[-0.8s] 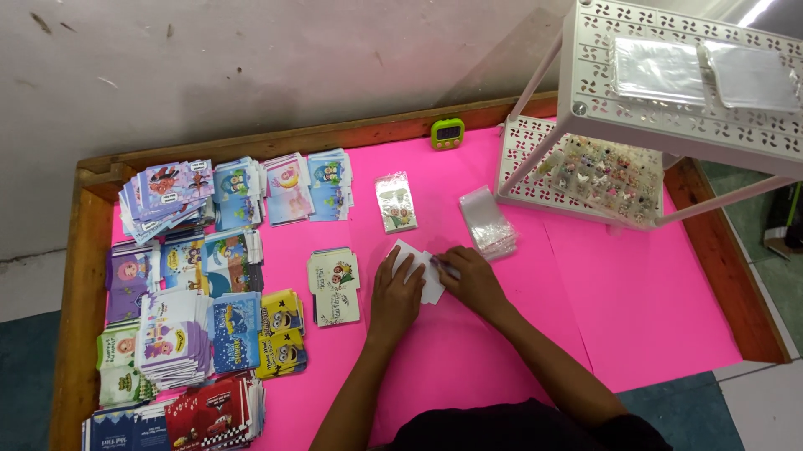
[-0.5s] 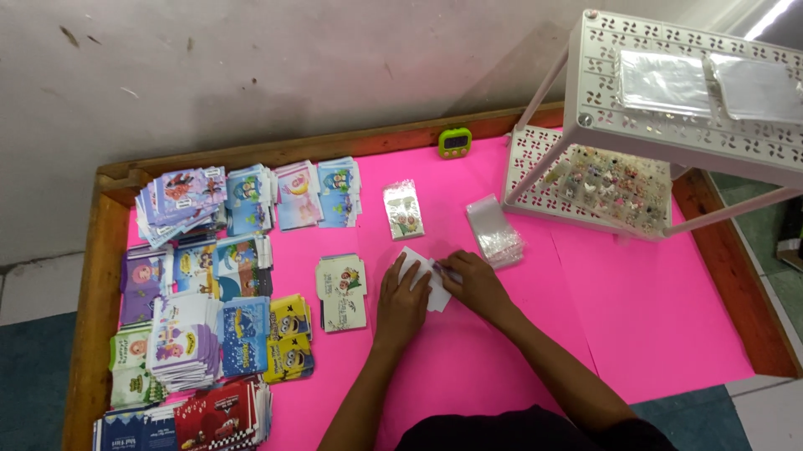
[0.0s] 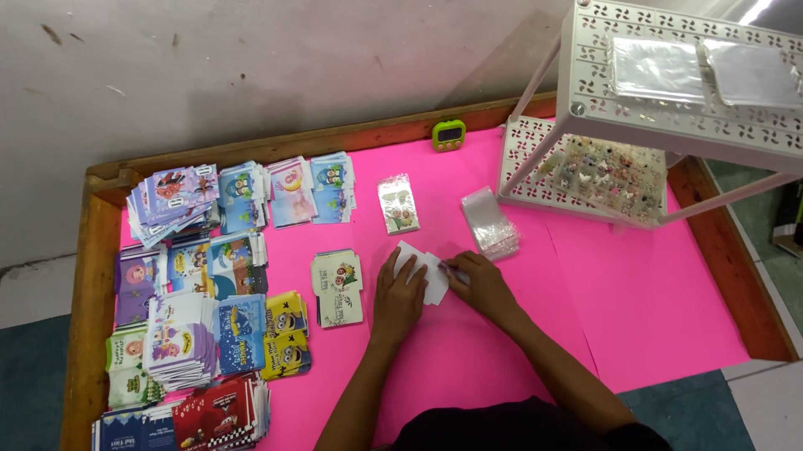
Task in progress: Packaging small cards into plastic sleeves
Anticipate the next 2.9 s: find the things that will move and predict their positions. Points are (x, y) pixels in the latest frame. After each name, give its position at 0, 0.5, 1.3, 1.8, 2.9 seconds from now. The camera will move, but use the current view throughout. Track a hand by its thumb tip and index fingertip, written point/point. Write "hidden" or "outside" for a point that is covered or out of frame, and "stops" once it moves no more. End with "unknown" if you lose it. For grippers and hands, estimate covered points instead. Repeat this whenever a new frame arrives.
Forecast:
small gray pen-like tool: (457, 274) (466, 286) (441, 262) (438, 261) (462, 287)
right hand: (446, 276)/(444, 264) (456, 289)/(454, 280) (433, 264)/(430, 255) (430, 263)/(428, 253) (449, 288)/(448, 277)

